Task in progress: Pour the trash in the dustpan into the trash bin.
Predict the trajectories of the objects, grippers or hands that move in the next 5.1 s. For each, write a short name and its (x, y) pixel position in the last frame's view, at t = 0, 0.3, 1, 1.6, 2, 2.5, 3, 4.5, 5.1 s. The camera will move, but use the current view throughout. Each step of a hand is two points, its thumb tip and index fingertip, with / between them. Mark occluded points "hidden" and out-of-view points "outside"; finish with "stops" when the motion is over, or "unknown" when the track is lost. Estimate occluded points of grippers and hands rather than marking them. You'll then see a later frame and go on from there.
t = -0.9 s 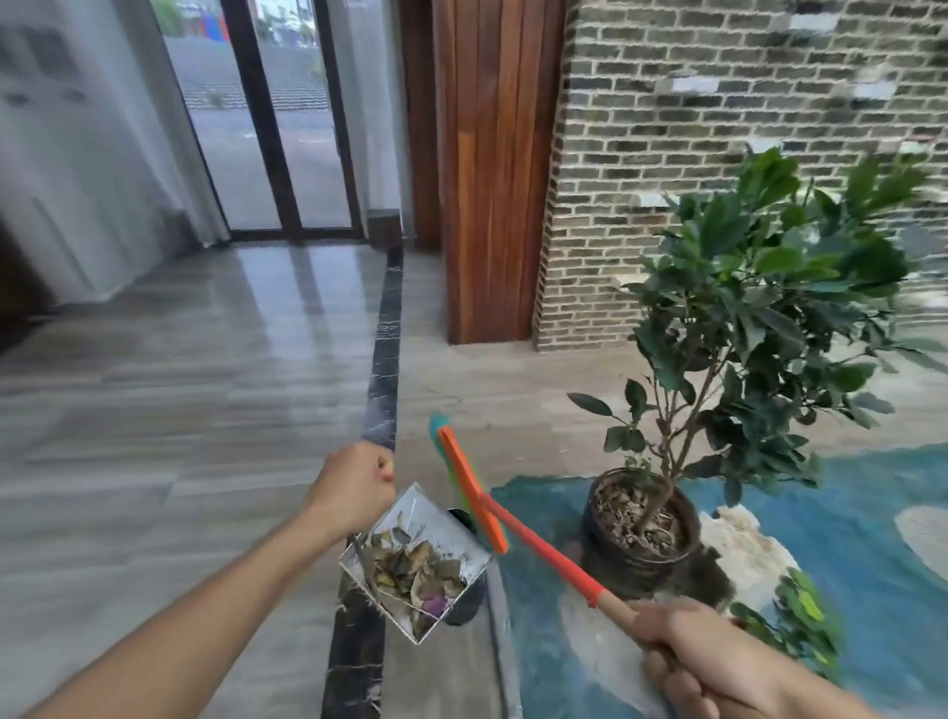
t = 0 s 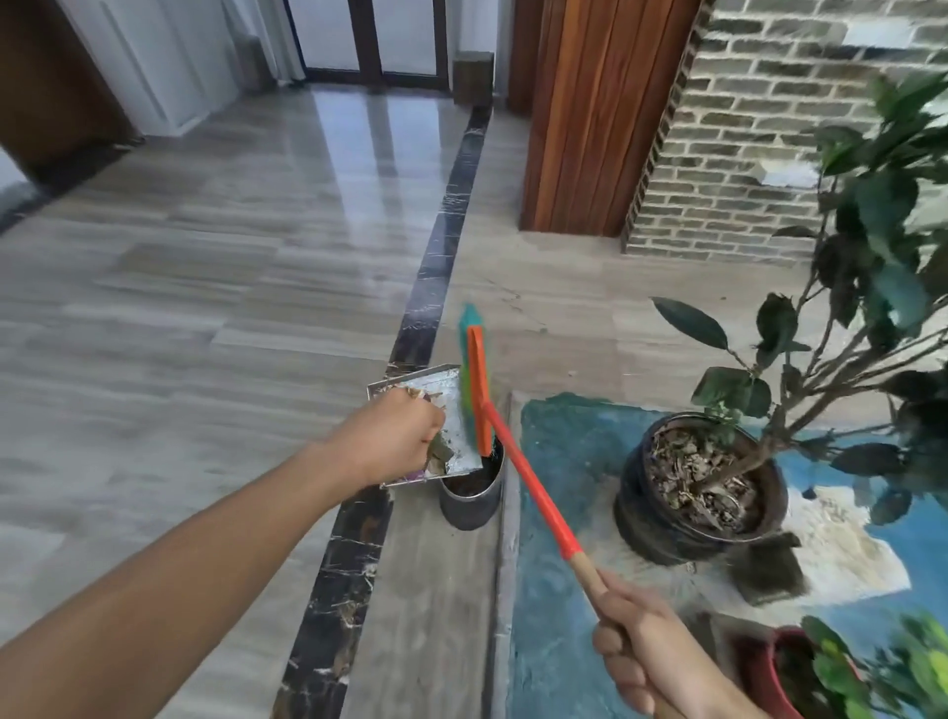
metal dustpan with long handle: (430, 415) (441, 434) (477, 444) (490, 440) (491, 444) (501, 440) (495, 429) (499, 419) (511, 423)
orange broom with wooden handle: (551, 519) (563, 543) (579, 559) (579, 567) (578, 567) (595, 574) (598, 571) (589, 558) (604, 558)
pile of dry leaves and trash: (437, 445) (427, 431) (461, 446) (479, 451) (481, 456) (496, 457) (494, 459) hidden hidden
left hand: (403, 433)/(407, 439) (436, 483)/(444, 489) (452, 549)/(470, 552) (440, 666)/(464, 656) (496, 583)/(500, 593) (494, 600)/(497, 610) (481, 569)/(483, 583) (507, 597)/(505, 607) (519, 532)/(521, 533)
right hand: (594, 586)/(573, 555) (603, 603)/(582, 580) (611, 622)/(593, 591) (604, 634)/(589, 613) (607, 633)/(592, 616) (628, 641)/(614, 621) (634, 633)/(617, 611) (621, 623)/(613, 615) (634, 626)/(626, 617)

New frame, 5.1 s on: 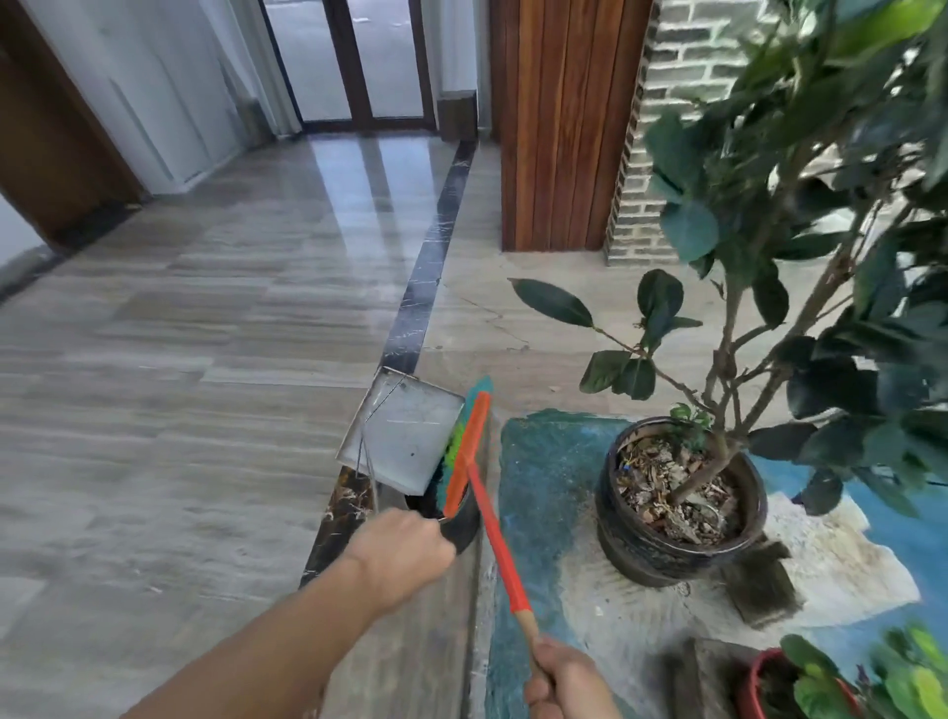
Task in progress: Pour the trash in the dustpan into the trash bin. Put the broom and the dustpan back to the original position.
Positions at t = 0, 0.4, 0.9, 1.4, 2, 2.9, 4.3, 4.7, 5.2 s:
metal dustpan with long handle: (401, 430) (297, 526) hidden hidden hidden hidden hidden hidden hidden
orange broom with wooden handle: (507, 571) (535, 498) hidden hidden hidden hidden hidden hidden hidden
left hand: (405, 544)/(414, 546) (218, 389)/(193, 397) outside unknown
right hand: (537, 645)/(525, 634) (554, 540)/(538, 508) unknown

